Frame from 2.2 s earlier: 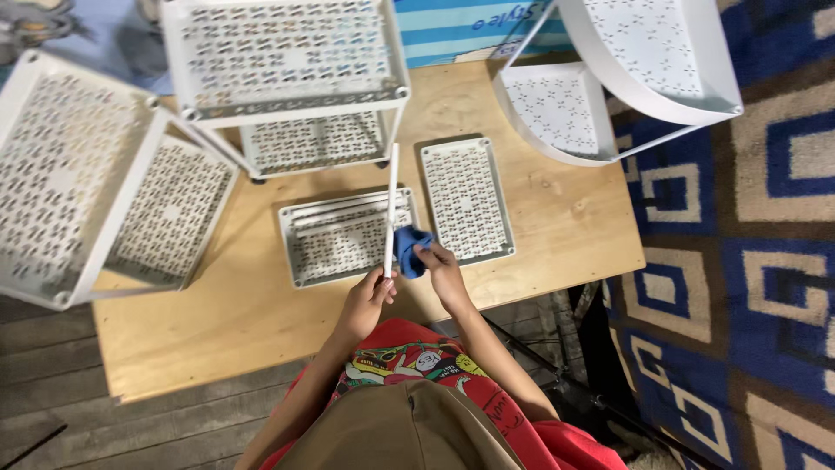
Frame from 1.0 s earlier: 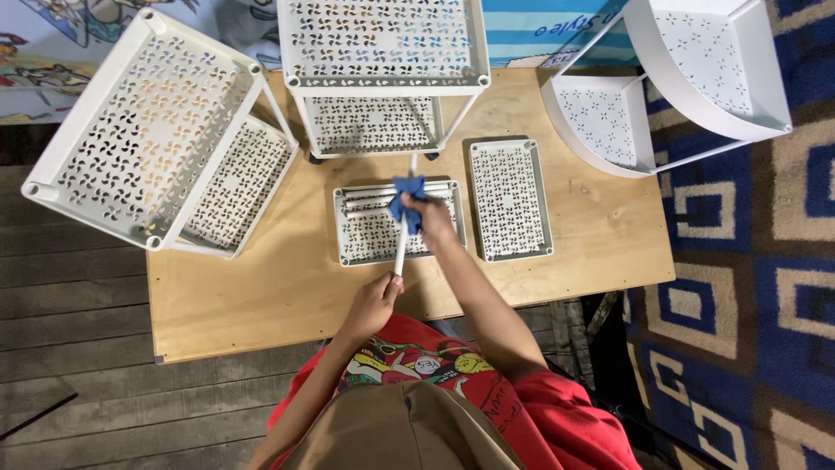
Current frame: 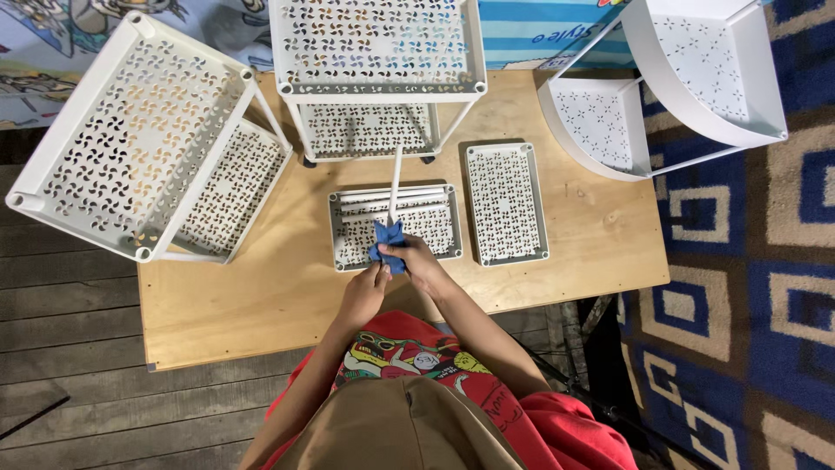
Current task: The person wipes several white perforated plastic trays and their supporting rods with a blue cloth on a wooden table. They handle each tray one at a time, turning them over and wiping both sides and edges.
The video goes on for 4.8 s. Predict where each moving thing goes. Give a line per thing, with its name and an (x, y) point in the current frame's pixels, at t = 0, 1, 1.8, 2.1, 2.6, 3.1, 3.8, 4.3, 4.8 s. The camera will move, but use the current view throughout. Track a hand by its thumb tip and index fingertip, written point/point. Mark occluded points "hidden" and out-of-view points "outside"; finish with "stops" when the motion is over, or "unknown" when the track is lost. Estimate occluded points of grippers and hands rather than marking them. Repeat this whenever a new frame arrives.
blue cloth: (388, 245) (396, 197) (385, 239) (403, 190) (408, 191) (381, 250) (394, 172) (407, 185) (392, 201)
white plastic rod: (393, 210) (388, 219) (388, 216) (399, 228) (373, 215) (384, 213) (393, 225) (395, 222) (390, 232)
left hand: (386, 268)/(386, 273) (384, 273)/(385, 276) (384, 273)/(387, 277) (393, 287)/(393, 289) (373, 270)/(387, 281) (380, 270)/(384, 283) (391, 295)/(392, 294) (385, 277)/(387, 283) (385, 279)/(387, 285)
right hand: (383, 247)/(380, 246) (395, 189)/(387, 199) (381, 237)/(379, 236) (395, 185)/(393, 190) (416, 178)/(405, 193) (377, 254)/(376, 258) (390, 164)/(386, 176) (400, 187)/(392, 186) (387, 199)/(381, 203)

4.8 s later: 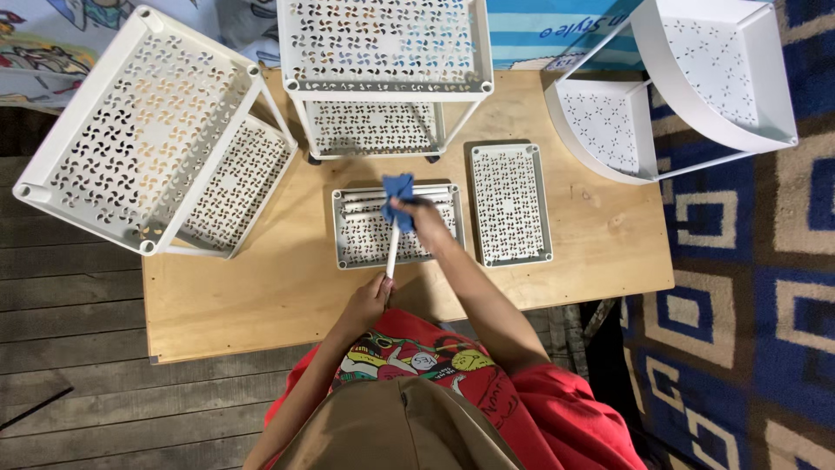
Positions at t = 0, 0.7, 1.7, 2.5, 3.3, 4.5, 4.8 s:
blue cloth: (398, 201) (462, 228) (453, 223) (454, 235) (519, 244) (495, 205) (495, 234)
white plastic rod: (395, 232) (405, 235) (391, 213) stops
left hand: (389, 279)/(391, 286) (364, 254)/(361, 249) (335, 236)/(330, 217) (342, 234)/(335, 211) (507, 235)/(499, 216) (487, 237)/(475, 211) (482, 246)/(473, 215)
right hand: (393, 199)/(388, 203) (458, 227)/(464, 222) (453, 232)/(464, 213) (451, 232)/(461, 222) (532, 248)/(527, 226) (500, 225)/(491, 201) (512, 255)/(492, 234)

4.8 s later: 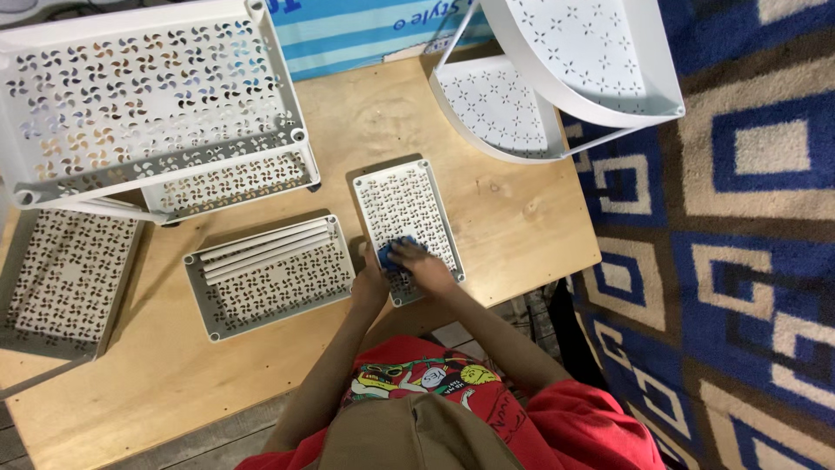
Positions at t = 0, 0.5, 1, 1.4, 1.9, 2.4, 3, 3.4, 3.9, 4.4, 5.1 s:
blue cloth: (395, 253) (395, 203) (404, 241) (402, 195) (424, 254) (409, 287) (400, 284) (400, 224) (374, 210) (399, 279) (377, 197)
left hand: (383, 271)/(365, 240) (379, 281)/(359, 251) (379, 278)/(361, 250) (377, 280)/(357, 253) (376, 278)/(359, 253) (382, 273)/(368, 246) (377, 280)/(361, 251) (375, 280)/(360, 250) (375, 282)/(358, 250) (383, 283)/(357, 246) (382, 288)/(353, 247)
right hand: (418, 272)/(391, 255) (405, 226)/(383, 199) (428, 257)/(397, 239) (412, 216)/(395, 188) (427, 270)/(419, 247) (407, 308)/(399, 288) (398, 309)/(392, 280) (418, 238)/(394, 212) (379, 229)/(359, 208) (403, 295)/(381, 286) (380, 214)/(364, 198)

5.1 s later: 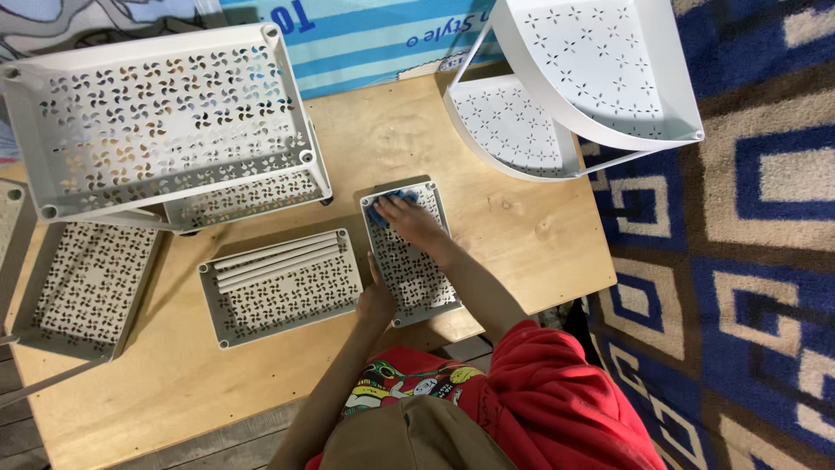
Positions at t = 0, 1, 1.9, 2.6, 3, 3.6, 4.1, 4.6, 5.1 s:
blue cloth: (389, 205) (436, 258) (422, 309) (366, 215) (374, 257) (455, 250) (438, 260) (416, 288) (411, 291)
left hand: (391, 296)/(364, 254) (388, 292)/(363, 257) (379, 286)/(364, 259) (399, 320)/(369, 282) (396, 318)/(373, 280) (404, 310)/(392, 290) (453, 325)/(442, 308) (427, 330)/(425, 315) (425, 330)/(424, 317)
right hand: (391, 222)/(376, 206) (443, 272)/(441, 250) (420, 322)/(410, 310) (374, 225)/(371, 209) (377, 267)/(375, 261) (450, 265)/(462, 242) (438, 277)/(447, 250) (430, 304)/(419, 272) (426, 308)/(407, 279)

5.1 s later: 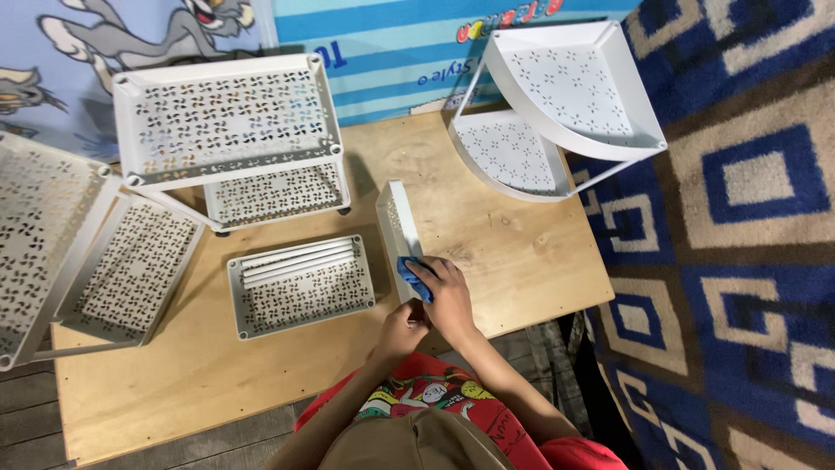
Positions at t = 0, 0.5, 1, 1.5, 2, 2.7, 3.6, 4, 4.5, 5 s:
blue cloth: (415, 275) (407, 286) (387, 234) (384, 229) (385, 213) (410, 250) (404, 276) (399, 273) (390, 254) (375, 212)
white perforated tray: (403, 251) (402, 249) (396, 255) (395, 255) (401, 255) (408, 242) (398, 267) (396, 267) (387, 270) (386, 262)
left hand: (427, 322)/(427, 311) (424, 322)/(419, 313) (423, 326)/(410, 320) (424, 324)/(413, 317) (425, 328)/(414, 322) (412, 292)/(412, 267) (414, 309)/(397, 268) (410, 315)/(398, 270) (413, 309)/(375, 251) (409, 304)/(384, 260)
right hand: (428, 293)/(411, 263) (411, 307)/(405, 273) (394, 250)/(385, 221) (398, 249)/(384, 214) (395, 234)/(381, 195) (410, 263)/(406, 227) (404, 302)/(402, 265) (402, 299)/(399, 263) (397, 281)/(387, 247) (379, 236)/(373, 205)

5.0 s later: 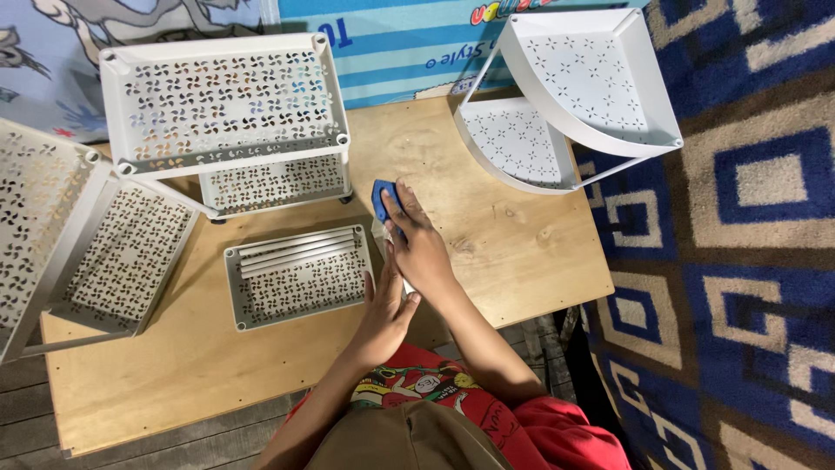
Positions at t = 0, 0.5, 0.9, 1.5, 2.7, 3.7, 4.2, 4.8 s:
blue cloth: (385, 200) (398, 222) (436, 246) (414, 280) (402, 271) (375, 194) (381, 208) (417, 199)
white perforated tray: (394, 251) (399, 270) (415, 222) (398, 233) (397, 236) (394, 244) (396, 249) (403, 238)
left hand: (417, 294)/(392, 249) (405, 260)/(391, 221) (421, 292)/(411, 258) (414, 311)/(405, 289) (413, 317)/(410, 305) (398, 270)/(382, 237) (402, 274)/(394, 259) (424, 291)/(419, 272)
right hand: (388, 224)/(383, 192) (403, 234)/(399, 207) (447, 264)/(434, 240) (414, 298)/(407, 275) (406, 289)/(400, 262) (380, 213)/(373, 186) (387, 226)/(379, 200) (408, 206)/(413, 183)

